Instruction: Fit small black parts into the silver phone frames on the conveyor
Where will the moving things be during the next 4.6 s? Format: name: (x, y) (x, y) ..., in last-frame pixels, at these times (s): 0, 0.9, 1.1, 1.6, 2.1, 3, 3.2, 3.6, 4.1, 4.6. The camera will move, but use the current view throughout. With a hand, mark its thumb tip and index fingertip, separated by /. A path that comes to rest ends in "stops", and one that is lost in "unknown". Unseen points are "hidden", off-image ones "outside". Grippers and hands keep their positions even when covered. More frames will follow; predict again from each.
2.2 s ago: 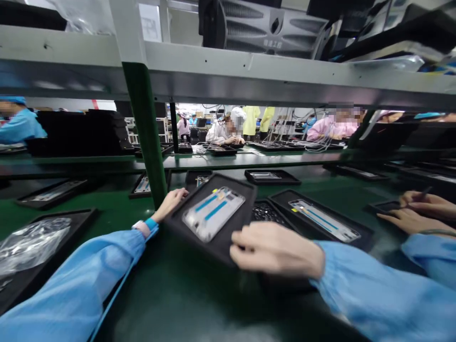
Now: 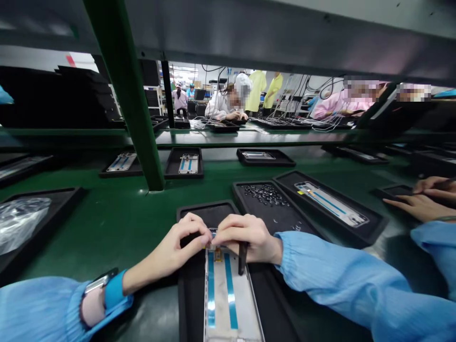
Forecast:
black tweezers: (242, 256) (230, 236) (230, 237) (227, 226) (223, 228) (214, 234) (215, 226) (214, 216) (237, 202) (224, 211)
left hand: (210, 237)/(210, 247) (207, 235)/(206, 242) (208, 236)/(208, 243) (207, 240)/(214, 230) (207, 239)/(211, 234) (205, 239)/(212, 232) (206, 238)/(212, 236) (206, 239)/(213, 239) (203, 234)/(211, 237) (200, 233)/(206, 234)
right hand: (223, 241)/(214, 245) (215, 239)/(214, 237) (216, 243)/(213, 239) (223, 230)/(220, 230) (221, 232)/(219, 232) (217, 237)/(214, 233) (218, 231)/(216, 233) (219, 231)/(217, 232) (228, 187)/(224, 214) (213, 217)/(218, 217)

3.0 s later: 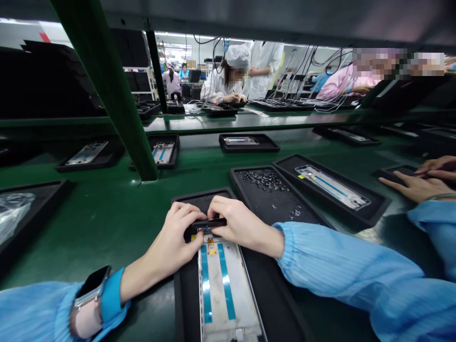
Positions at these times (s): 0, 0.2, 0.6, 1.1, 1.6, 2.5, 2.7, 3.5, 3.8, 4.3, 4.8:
black tray with silver phone frame: (224, 274) (223, 275) (221, 274) (228, 287) (226, 277) (227, 278) (224, 277) (215, 293) (195, 259) (199, 180) (199, 141)
black tray with silver phone frame: (247, 143) (247, 143) (247, 143) (247, 143) (247, 143) (247, 143) (247, 143) (226, 143) (225, 144) (215, 135) (199, 252)
black tweezers: (210, 223) (211, 215) (210, 204) (234, 189) (220, 199) (224, 196) (221, 198) hidden hidden hidden (290, 313)
left hand: (201, 229)/(208, 221) (202, 228)/(209, 226) (202, 228)/(209, 228) (199, 224)/(208, 226) (196, 223)/(202, 224) (197, 222)/(202, 223) (197, 223)/(201, 224) (210, 312)/(210, 319) (203, 291)/(206, 283) (192, 212)/(190, 211) (171, 165)/(176, 168)
right hand: (214, 225)/(210, 222) (214, 220)/(212, 222) (215, 220)/(213, 220) (224, 173)/(220, 202) (209, 206)/(214, 205) (211, 204)/(215, 208) (209, 206)/(214, 210) (217, 156)/(221, 157) (200, 150)/(202, 145) (209, 142)/(211, 137) (262, 285)/(262, 285)

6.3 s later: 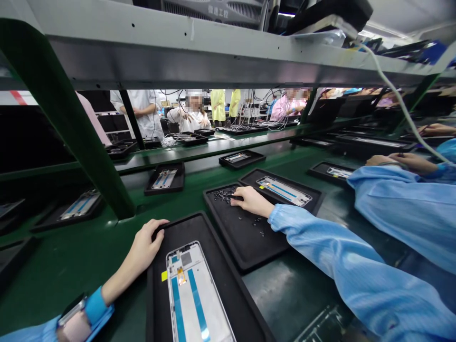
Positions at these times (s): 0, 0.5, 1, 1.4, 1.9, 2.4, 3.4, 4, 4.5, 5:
black tray with silver phone frame: (197, 290) (198, 287) (198, 297) (192, 298) (190, 304) (191, 299) stops
black tweezers: (237, 198) (234, 199) (184, 249) (185, 268) (182, 240) (190, 234) (190, 243) (188, 246) (185, 248) (184, 238)
left hand: (164, 228)/(169, 223) (164, 228)/(170, 223) (165, 244)/(174, 242) (170, 253)/(171, 270) (166, 247)/(166, 254) (168, 246)/(171, 247) (169, 252)/(177, 253) (169, 252)/(178, 253) (171, 255)/(180, 255) (173, 260)/(179, 261)
right hand: (230, 202)/(232, 202) (231, 203)/(229, 201) (190, 234)/(182, 237) (178, 253)/(166, 263) (173, 244)/(168, 245) (171, 244)/(171, 244) (187, 248)/(182, 250) (187, 251)/(184, 250) (187, 251)/(185, 253) (186, 247)/(186, 249)

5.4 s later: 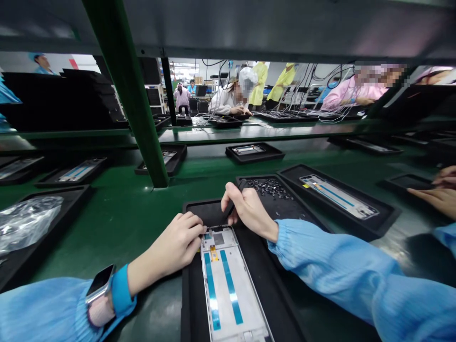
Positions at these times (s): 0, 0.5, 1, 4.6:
black tray with silver phone frame: (228, 279) (227, 279) (228, 279) (173, 157)
black tray with silver phone frame: (254, 152) (254, 152) (254, 152) (222, 282)
black tweezers: (228, 209) (223, 205) (216, 212) (289, 191)
left hand: (201, 233)/(208, 236) (196, 230)/(206, 236) (198, 229)/(207, 236) (203, 219)/(205, 211)
right hand: (224, 184)/(222, 209) (213, 210)/(216, 212) (210, 218)/(211, 221) (279, 203)/(279, 205)

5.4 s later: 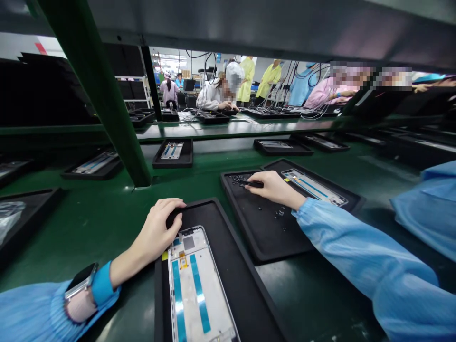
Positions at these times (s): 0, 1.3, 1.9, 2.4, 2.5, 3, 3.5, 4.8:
black tweezers: (253, 183) (197, 210) (195, 210) (189, 226) (188, 227) (182, 232) (186, 219) (191, 208)
left hand: (181, 213)/(187, 207) (180, 217)/(185, 222) (181, 217)/(186, 219) (171, 238)/(176, 236) (172, 237)/(176, 235) (169, 237)/(177, 234) (173, 239)/(181, 239) (171, 237)/(174, 242)
right hand: (247, 186)/(248, 188) (187, 212)/(188, 217) (192, 215)/(187, 216) (188, 231)/(187, 233) (188, 232)/(186, 233) (186, 236)/(184, 235) (187, 229)/(186, 232) (176, 224)/(184, 222)

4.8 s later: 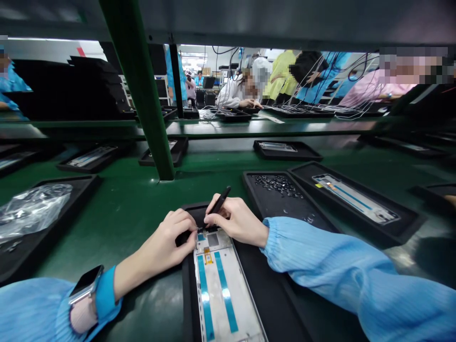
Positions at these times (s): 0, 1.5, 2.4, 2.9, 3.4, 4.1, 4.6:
black tray with silver phone frame: (224, 285) (235, 190) (212, 149) (216, 148) stops
black tray with silver phone frame: (284, 149) (271, 146) (240, 154) (207, 268) (223, 266) (226, 273) (228, 273)
black tweezers: (217, 205) (270, 129) (256, 184) (267, 180) (276, 177) (259, 182) (233, 252)
left hand: (195, 231)/(198, 236) (210, 222)/(207, 224) (199, 165)/(199, 162) (189, 204)/(189, 193) (199, 207)/(203, 198) (202, 207)/(205, 200) (216, 229)/(215, 241)
right hand: (202, 219)/(209, 219) (263, 136)/(267, 139) (245, 166)/(243, 160) unknown

